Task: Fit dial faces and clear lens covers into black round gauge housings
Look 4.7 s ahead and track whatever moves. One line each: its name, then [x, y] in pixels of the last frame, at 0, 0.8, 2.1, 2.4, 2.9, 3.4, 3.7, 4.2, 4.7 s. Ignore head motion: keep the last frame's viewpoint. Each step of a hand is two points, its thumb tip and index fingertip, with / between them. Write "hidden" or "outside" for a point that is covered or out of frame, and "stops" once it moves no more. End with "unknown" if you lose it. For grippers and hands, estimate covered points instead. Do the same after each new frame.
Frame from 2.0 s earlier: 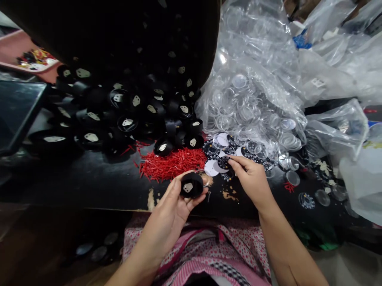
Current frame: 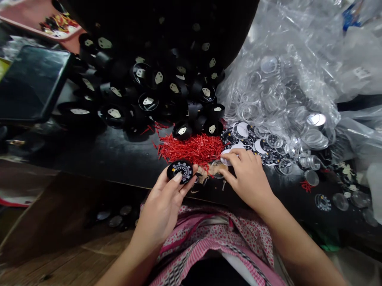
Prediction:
black round gauge housing: [180, 172] [195, 175] [206, 172] [213, 174] [210, 179] [214, 172] [214, 172] [207, 179] [209, 172]
black printed dial face: [181, 172] [196, 175] [208, 172] [215, 177] hidden hidden hidden [208, 180] [210, 172]
clear round lens cover: hidden hidden hidden hidden hidden hidden hidden [230, 158] [223, 165]
small red gauge needle: hidden hidden [213, 182] [215, 178] hidden hidden hidden [205, 179] [209, 170]
left hand: [181, 171]/[184, 165] [193, 176]/[193, 167] [206, 176]/[205, 162] [217, 180]/[217, 168] [213, 185]/[213, 172] [215, 179]/[215, 165] [213, 179]/[211, 164] [213, 176]/[211, 170] [204, 168]/[212, 165]
right hand: [222, 168]/[223, 158] [218, 174]/[216, 175] [220, 183]/[220, 187] [223, 180]/[223, 187] [221, 183]/[223, 194] [221, 177]/[219, 179] [223, 176]/[223, 180] [228, 173]/[228, 157] [221, 168]/[214, 157]

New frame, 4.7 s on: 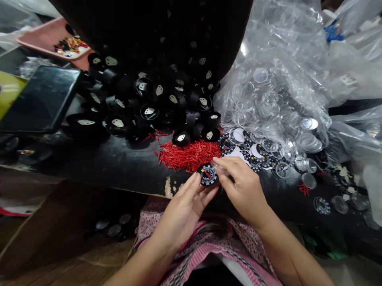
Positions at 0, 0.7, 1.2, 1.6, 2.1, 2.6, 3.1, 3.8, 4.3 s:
black round gauge housing: [207, 176] [220, 192] hidden hidden hidden hidden hidden hidden hidden
black round gauge housing: [181, 137] [181, 137] [181, 137] [176, 132] [188, 175] [198, 173] [209, 171] [211, 189] [186, 178]
black printed dial face: hidden hidden hidden hidden hidden [216, 167] [218, 176] [212, 191] [186, 178]
clear round lens cover: [220, 168] [221, 193] hidden hidden hidden hidden hidden hidden hidden
left hand: [202, 172]/[210, 169] [224, 198]/[225, 175] [144, 206]/[137, 185] [188, 139]/[175, 118] [178, 170]/[186, 162] [185, 163]/[201, 161] [199, 169]/[207, 160] [213, 192]/[215, 178] [186, 177]/[187, 170]
right hand: [218, 171]/[211, 161] [227, 166]/[225, 184] [204, 178]/[201, 185] [209, 185]/[204, 183] [239, 161]/[242, 150] [217, 174]/[215, 162] [226, 169]/[218, 165] [219, 186]/[214, 178] [209, 166]/[210, 167]

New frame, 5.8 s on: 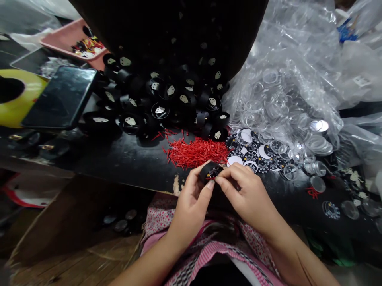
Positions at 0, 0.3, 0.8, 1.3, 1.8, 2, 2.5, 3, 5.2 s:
black round gauge housing: [211, 172] [209, 178] [215, 173] [211, 171] [219, 165] [219, 166] [226, 183] [219, 178] hidden
black printed dial face: [213, 174] [213, 173] [213, 173] [213, 172] [220, 166] [221, 166] hidden hidden hidden
clear round lens cover: hidden hidden hidden hidden [271, 143] [263, 151] [226, 184] [219, 177] hidden
small red gauge needle: [213, 178] [213, 176] [213, 174] [213, 172] [219, 165] [219, 166] hidden hidden hidden
left hand: [213, 178]/[213, 166] [212, 184]/[210, 171] [214, 180]/[214, 162] [208, 172]/[208, 161] [213, 163]/[217, 157] [213, 164]/[222, 162] [233, 182]/[232, 166] [223, 175]/[223, 166] [134, 204]/[137, 186]
right hand: [218, 177]/[219, 185] [218, 183]/[224, 195] [223, 175]/[221, 178] [249, 149]/[245, 149] [269, 142]/[268, 137] [256, 151]/[253, 142] [229, 158]/[232, 175] [223, 183]/[217, 163] [209, 136]/[224, 126]

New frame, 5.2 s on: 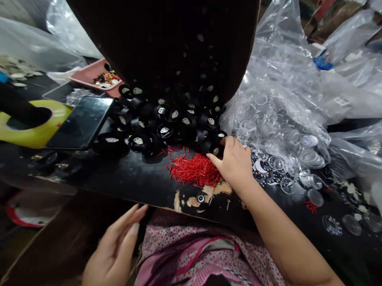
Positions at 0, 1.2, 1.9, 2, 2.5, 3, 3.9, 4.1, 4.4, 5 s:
black round gauge housing: [217, 149] [206, 188] [208, 187] [209, 188] [217, 192] [219, 194] [195, 185] stops
black printed dial face: hidden [233, 179] [226, 183] [226, 187] [220, 193] [221, 196] [196, 185] stops
left hand: [137, 221]/[141, 202] [205, 188]/[205, 178] [198, 182]/[207, 175] [198, 183]/[206, 176] [215, 190]/[220, 180] [220, 197]/[222, 185] [194, 183]/[197, 176] [194, 188]/[196, 180] [193, 187]/[196, 180] [197, 188]/[200, 182]
right hand: [208, 152]/[221, 143] [232, 186]/[231, 171] [229, 186]/[226, 178] [232, 184]/[230, 172] [224, 186]/[221, 189] [224, 192]/[226, 188] [220, 178]/[220, 180] [220, 179]/[220, 181] [222, 179]/[221, 181] [214, 187]/[215, 190]

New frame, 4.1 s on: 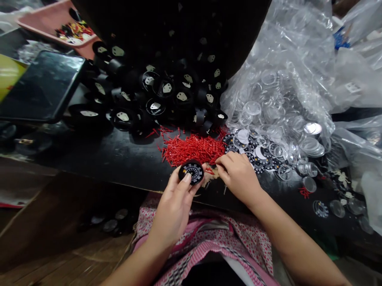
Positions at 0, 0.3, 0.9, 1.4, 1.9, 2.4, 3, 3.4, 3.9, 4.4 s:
black round gauge housing: [191, 172] [191, 173] [193, 172] [192, 171] [205, 172] [205, 176] [206, 173] [210, 174] [210, 172] [212, 178]
black printed dial face: [192, 172] [192, 173] [194, 172] [193, 171] [206, 171] [208, 176] [209, 175] [210, 173] [211, 172] [212, 180]
clear round lens cover: hidden hidden hidden hidden hidden hidden hidden hidden [253, 134] [211, 179]
small red gauge needle: hidden hidden [210, 172] [212, 178] [208, 178] [209, 180] [210, 177] [210, 175] [211, 173] hidden
left hand: [190, 172]/[193, 164] [190, 172]/[192, 164] [194, 172]/[197, 166] [193, 171]/[202, 167] [203, 174]/[201, 160] [209, 180]/[208, 170] [206, 179]/[207, 164] [211, 178]/[210, 163] [203, 170]/[209, 162] [215, 177]/[215, 163]
right hand: [218, 164]/[218, 166] [220, 164]/[219, 166] [212, 172]/[213, 175] [213, 177]/[215, 176] [214, 178]/[214, 183] [214, 180]/[216, 187] [214, 178]/[211, 179] [219, 173]/[219, 178] [246, 135]/[242, 129] [219, 163]/[215, 163]

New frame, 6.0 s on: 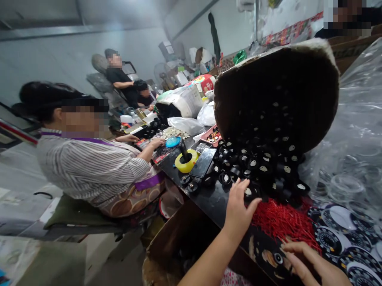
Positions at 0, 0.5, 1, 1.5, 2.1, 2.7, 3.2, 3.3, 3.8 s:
black round gauge housing: [249, 194] [259, 201] [302, 260] [292, 250] [293, 248] [302, 247] [306, 253] [307, 256] [308, 266]
black printed dial face: hidden hidden hidden hidden [344, 236] [313, 252] [309, 256] [310, 261] [309, 266]
left hand: [261, 202]/[253, 184] [258, 199]/[254, 185] [305, 270]/[300, 232] [290, 247]/[290, 240] [282, 234]/[295, 239] [292, 242]/[295, 231] [302, 253]/[302, 239] [305, 257]/[306, 242] [314, 267]/[312, 253]

